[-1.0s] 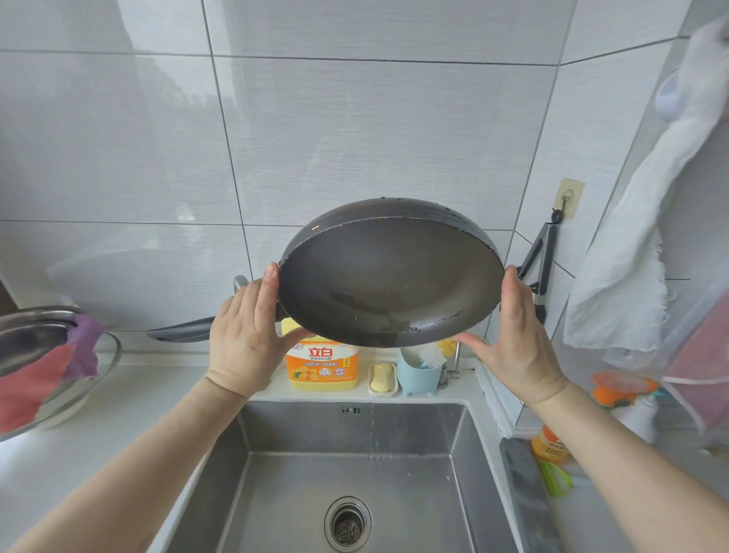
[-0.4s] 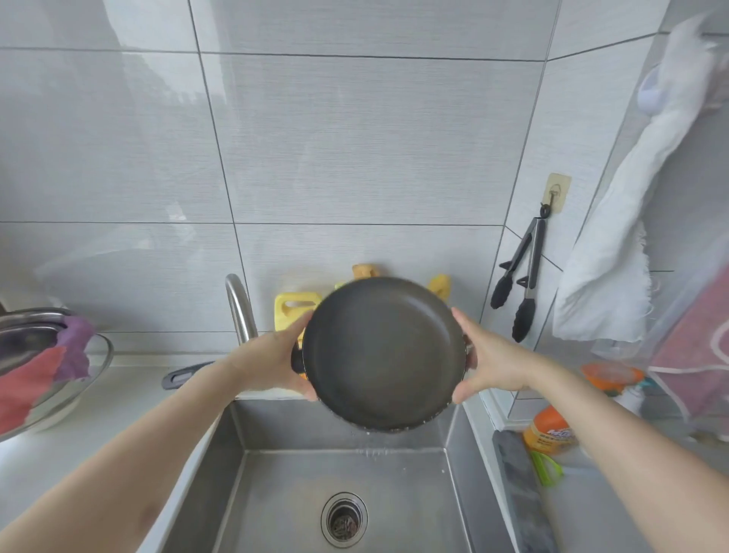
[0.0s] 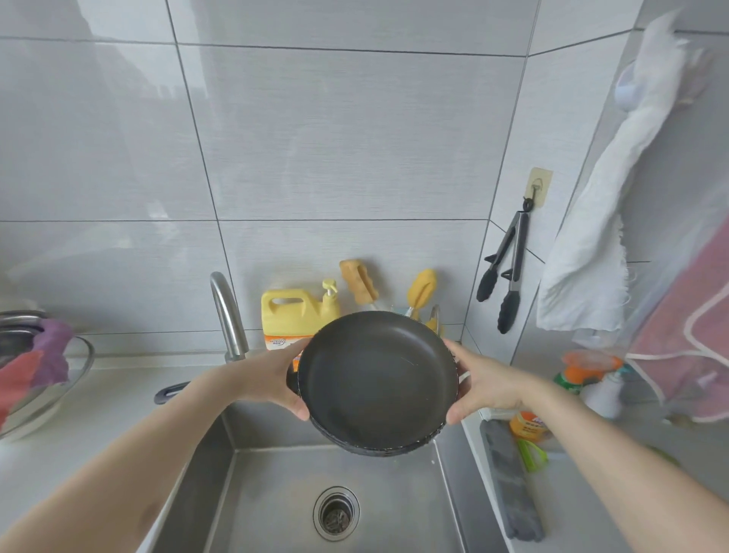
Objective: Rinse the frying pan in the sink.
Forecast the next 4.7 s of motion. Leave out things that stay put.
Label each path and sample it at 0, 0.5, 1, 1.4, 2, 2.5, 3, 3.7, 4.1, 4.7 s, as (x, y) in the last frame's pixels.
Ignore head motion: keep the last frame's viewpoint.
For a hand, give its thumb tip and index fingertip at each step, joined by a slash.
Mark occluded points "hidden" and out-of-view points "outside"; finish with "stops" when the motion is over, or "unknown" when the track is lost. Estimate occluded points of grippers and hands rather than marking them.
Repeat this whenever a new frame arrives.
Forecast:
black frying pan: (378, 383) (519, 430) outside hidden hidden hidden hidden hidden hidden hidden
left hand: (309, 416)/(328, 338) (435, 428)/(470, 356) outside unknown
right hand: (451, 425)/(425, 343) (623, 526)/(589, 422) unknown

